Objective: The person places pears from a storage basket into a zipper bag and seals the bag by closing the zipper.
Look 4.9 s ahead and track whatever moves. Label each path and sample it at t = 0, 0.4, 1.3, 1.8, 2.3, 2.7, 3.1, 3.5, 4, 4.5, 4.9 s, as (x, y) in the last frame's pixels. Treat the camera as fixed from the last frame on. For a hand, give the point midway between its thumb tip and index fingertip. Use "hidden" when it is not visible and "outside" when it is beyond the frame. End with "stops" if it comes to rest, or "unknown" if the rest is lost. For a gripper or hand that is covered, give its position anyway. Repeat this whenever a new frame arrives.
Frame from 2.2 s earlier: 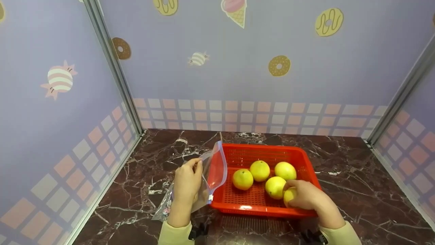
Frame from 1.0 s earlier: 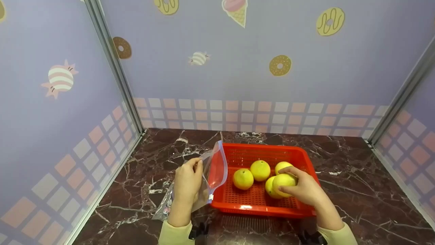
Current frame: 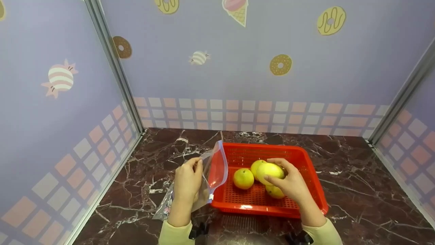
yellow pear: (270, 174) (261, 173) (235, 170) (221, 170) (213, 174) (210, 173) (203, 175) (203, 181) stops
right hand: (263, 166) (254, 165) (229, 162) (215, 163) (206, 167) (205, 167) (207, 166) (208, 167) (210, 168) (213, 170) (220, 171)

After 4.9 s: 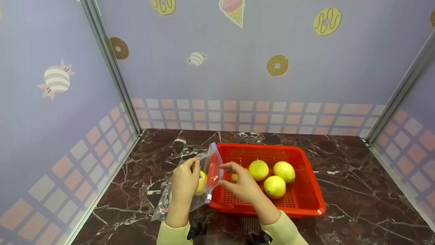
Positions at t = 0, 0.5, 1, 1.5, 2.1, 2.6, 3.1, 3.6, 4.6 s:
right hand: (218, 171) (225, 172) (239, 171) (252, 172) (262, 181) (265, 189) (267, 193) (265, 192) (262, 185)

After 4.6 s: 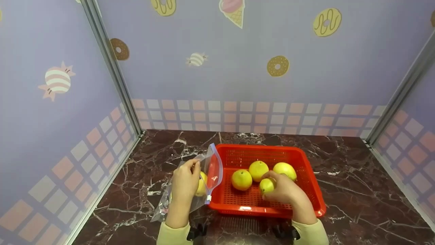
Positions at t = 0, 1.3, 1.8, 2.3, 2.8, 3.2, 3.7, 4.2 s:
yellow pear: (269, 186) (265, 179) (262, 176) (259, 173) (250, 171) (238, 171) (226, 169) (215, 169)
right hand: (262, 186) (257, 176) (253, 172) (250, 169) (243, 166) (231, 166) (219, 165) (207, 165)

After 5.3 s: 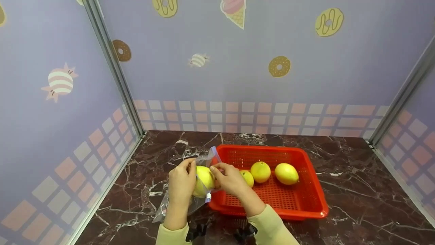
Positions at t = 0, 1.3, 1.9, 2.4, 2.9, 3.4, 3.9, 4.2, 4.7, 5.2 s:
right hand: (207, 166) (219, 162) (231, 154) (242, 148) (255, 145) (265, 150) (272, 164) (273, 171) (276, 178) (277, 177)

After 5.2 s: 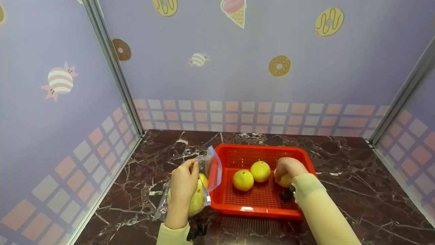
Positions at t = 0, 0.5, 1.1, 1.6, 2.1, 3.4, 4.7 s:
yellow pear: (284, 178) (285, 172) (281, 165) (276, 163) (267, 162) (234, 161) (209, 173)
right hand: (277, 176) (276, 168) (272, 161) (266, 157) (259, 154) (228, 152) (203, 165)

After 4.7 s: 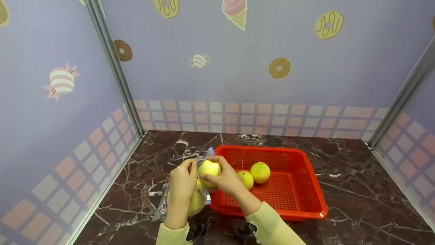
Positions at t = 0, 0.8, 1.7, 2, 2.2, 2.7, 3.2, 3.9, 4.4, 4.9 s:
right hand: (203, 165) (199, 165) (203, 166) (204, 168) (205, 168) (213, 163) (224, 156) (238, 148) (246, 150) (251, 158)

